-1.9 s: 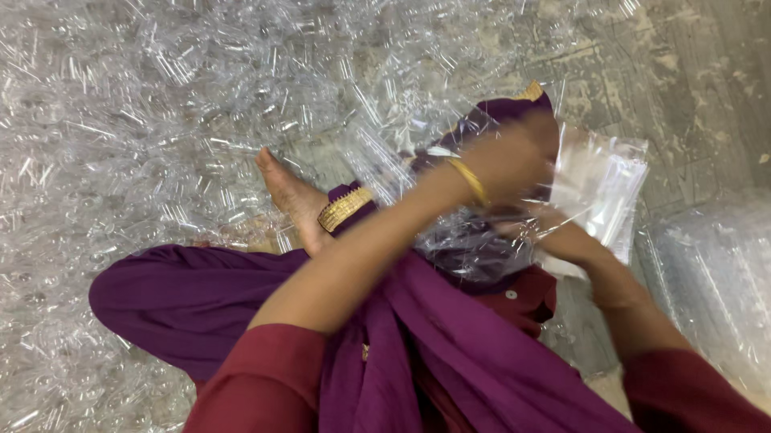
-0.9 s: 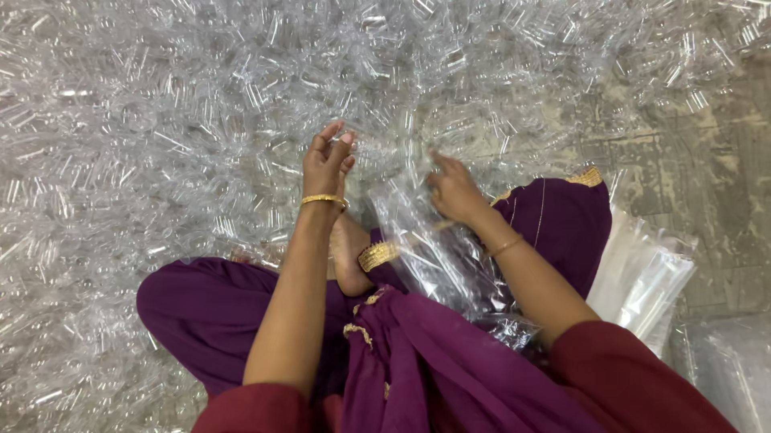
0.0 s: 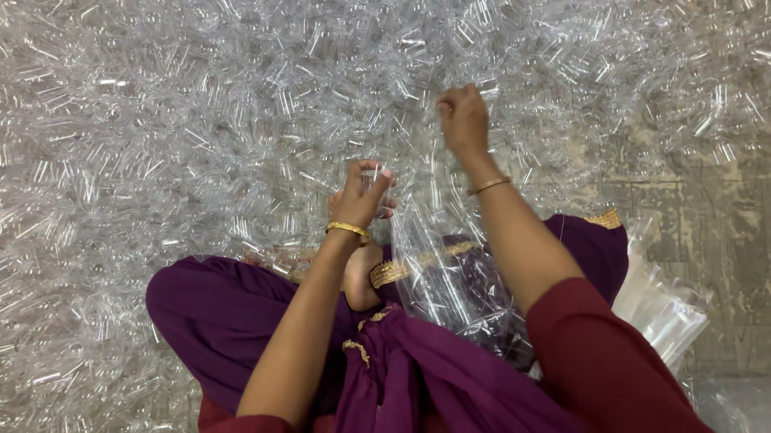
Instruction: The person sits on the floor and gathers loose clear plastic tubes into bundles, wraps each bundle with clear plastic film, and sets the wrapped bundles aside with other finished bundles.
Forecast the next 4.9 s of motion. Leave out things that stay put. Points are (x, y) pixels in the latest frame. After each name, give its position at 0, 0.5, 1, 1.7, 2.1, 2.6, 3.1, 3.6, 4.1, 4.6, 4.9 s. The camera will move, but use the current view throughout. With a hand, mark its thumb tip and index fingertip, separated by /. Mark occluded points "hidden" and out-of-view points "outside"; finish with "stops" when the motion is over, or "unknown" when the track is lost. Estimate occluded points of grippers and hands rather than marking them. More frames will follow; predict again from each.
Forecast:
bundle of clear plastic tubes: (377, 185) (383, 179) (369, 168) (359, 167) (350, 187) (350, 174) (361, 174) (333, 166) (332, 161) (357, 146) (299, 51)
left hand: (389, 171)/(378, 165) (400, 191)/(382, 158) (380, 179)/(358, 142) (367, 202)/(345, 152) (345, 221)/(335, 179) (344, 213)/(334, 169) (344, 215)/(336, 172) (323, 213)/(309, 170) (318, 217)/(301, 171) (340, 204)/(323, 160) (348, 147)/(311, 105)
right hand: (437, 103)/(436, 98) (399, 123)/(400, 101) (392, 112)/(396, 100) (386, 149)/(383, 137) (395, 159)/(383, 134) (386, 153)/(363, 117) (392, 121)/(388, 121) (378, 113)/(389, 99) (367, 152)/(364, 130) (428, 110)/(429, 93) (412, 168)/(410, 136)

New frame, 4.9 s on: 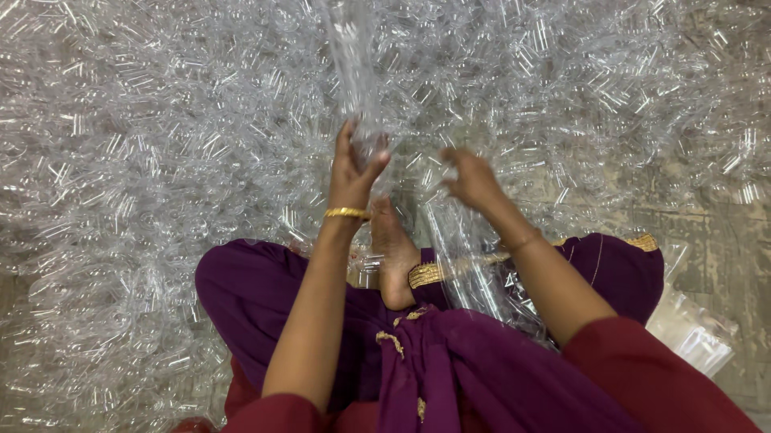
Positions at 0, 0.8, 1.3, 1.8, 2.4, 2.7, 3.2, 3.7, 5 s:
clear plastic packing bag: (482, 274) (540, 381) (578, 374) (597, 371) (576, 327) (548, 298) stops
bundle of clear plastic tubes: (354, 70) (643, 260) outside (565, 327) hidden hidden hidden hidden hidden
bundle of clear plastic tubes: hidden hidden hidden hidden hidden hidden hidden (572, 197) (522, 175)
left hand: (391, 157)/(357, 118) (586, 373)/(587, 339) (662, 379)/(692, 355) outside (523, 240)/(503, 239) (510, 249)/(504, 245) (541, 231)/(521, 206) (562, 207)/(552, 175) (501, 201)/(499, 165)
right hand: (439, 182)/(440, 152) (617, 324)/(646, 287) outside (683, 414)/(635, 364) (737, 324)/(730, 313) (590, 225)/(591, 199) (625, 200)/(640, 188) (595, 200)/(591, 184) (572, 179)/(566, 140)

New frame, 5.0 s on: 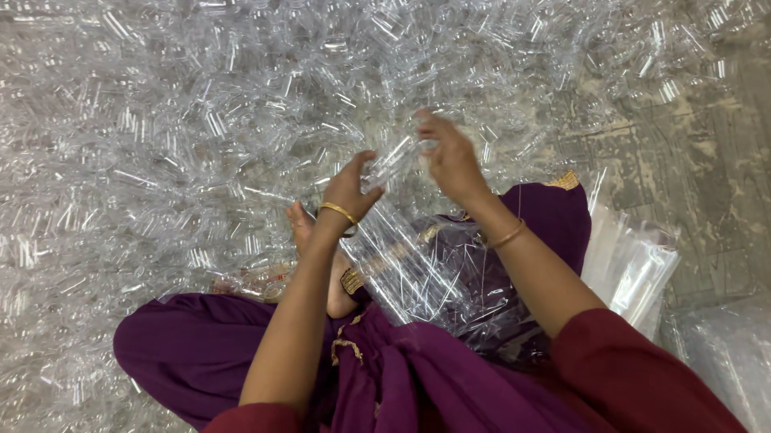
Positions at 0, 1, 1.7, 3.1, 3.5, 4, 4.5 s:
clear plastic packing bag: (434, 277) (434, 277) (434, 277) (447, 294) (473, 296) (480, 285) (468, 266)
bundle of clear plastic tubes: (393, 161) (374, 159) (384, 140) (485, 115) (661, 250) (528, 289) hidden
left hand: (384, 191)/(372, 156) (369, 192)/(351, 158) (376, 197)/(361, 151) (522, 314)/(509, 291) (536, 263)/(544, 265) (602, 354)/(620, 323) (606, 302)/(613, 282)
right hand: (439, 152)/(419, 117) (411, 168)/(419, 142) (430, 131)/(436, 126) (502, 200)/(526, 170) (651, 343)/(696, 320) (611, 373)/(635, 356) (567, 297)/(565, 280)

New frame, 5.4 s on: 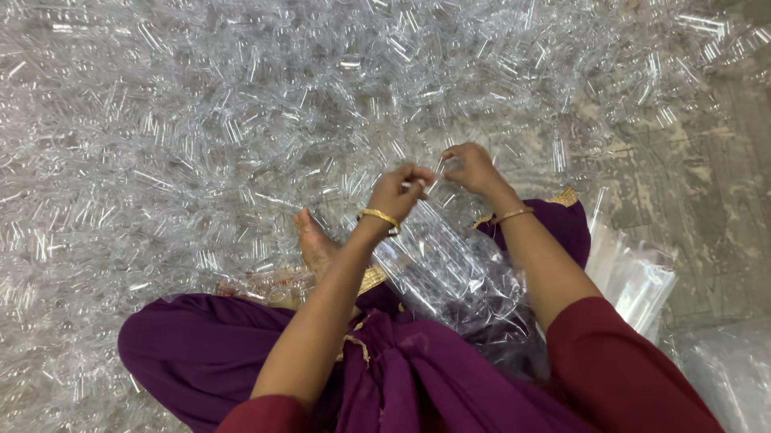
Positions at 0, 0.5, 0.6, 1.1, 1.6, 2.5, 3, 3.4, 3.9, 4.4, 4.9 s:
bundle of clear plastic tubes: (429, 183) (421, 178) (418, 177) (399, 176) (391, 178) (396, 184) (400, 184) (387, 174) (404, 170) (409, 173) (398, 180)
left hand: (421, 183)/(428, 176) (434, 195)/(421, 144) (428, 191)/(412, 151) (416, 191)/(397, 148) (407, 193)/(389, 156) (411, 199)/(389, 153) (418, 204)/(397, 153) (399, 195)/(374, 149) (408, 209)/(386, 158) (369, 219)/(378, 177) (365, 217)/(374, 175)
right hand: (438, 175)/(439, 157) (426, 173)/(427, 160) (432, 168)/(432, 159) (455, 149)/(470, 127) (462, 131)/(460, 129) (418, 148)/(416, 139) (440, 149)/(447, 129) (418, 158)/(420, 144) (434, 145)/(425, 146) (451, 156)/(453, 134) (461, 184)/(465, 160)

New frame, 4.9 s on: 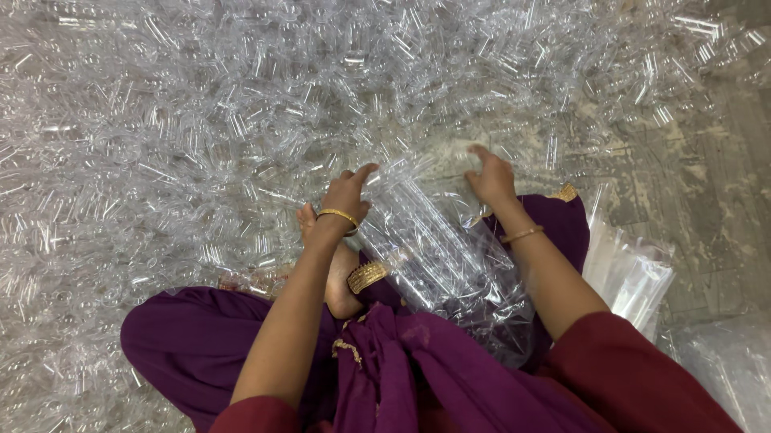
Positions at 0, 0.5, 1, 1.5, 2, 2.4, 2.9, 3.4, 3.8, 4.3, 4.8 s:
clear plastic packing bag: (448, 265) (448, 265) (448, 265) (448, 265) (448, 265) (442, 270) (463, 272) (465, 262) (504, 282) (475, 248) (481, 252)
bundle of clear plastic tubes: (400, 171) (405, 164) (420, 153) (404, 90) (469, 103) (584, 129) (607, 302) (557, 304) hidden hidden hidden
left hand: (367, 207)/(376, 166) (373, 206)/(382, 164) (378, 207)/(384, 164) (408, 165)/(383, 119) (474, 164)/(453, 107) (538, 383)/(543, 355) (565, 260)/(584, 251) (575, 338)/(615, 296) (656, 397)/(705, 362) (524, 296)/(539, 254) (561, 383)/(570, 327)
right hand: (461, 175)/(465, 153) (482, 208)/(489, 200) (482, 167)/(479, 149) (454, 186)/(458, 163) (466, 207)/(470, 171) (544, 216)/(589, 197) (633, 361)/(667, 345) (620, 385)/(648, 365) (628, 330)/(597, 291) (620, 275)/(663, 251) (632, 233)/(619, 225)

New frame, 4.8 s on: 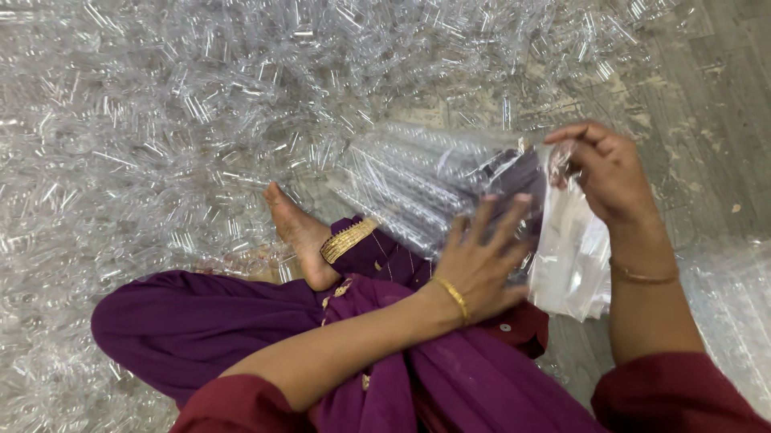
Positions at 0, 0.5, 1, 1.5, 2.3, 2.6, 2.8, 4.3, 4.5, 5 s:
clear plastic packing bag: (443, 195) (523, 77) outside (462, 256) outside outside (667, 298) stops
clear plastic packing bag: hidden hidden hidden hidden hidden hidden hidden (393, 157) (381, 150) (369, 151)
left hand: (520, 288)/(522, 237) (439, 78)/(390, 70) outside (393, 230)/(394, 231) (412, 167)/(426, 140) (333, 183)/(345, 147) (336, 183)/(346, 146) (369, 127)/(382, 129) (349, 125)/(374, 133) (307, 137)/(336, 138)
right hand: (568, 145)/(556, 140) outside/(761, 19) unknown

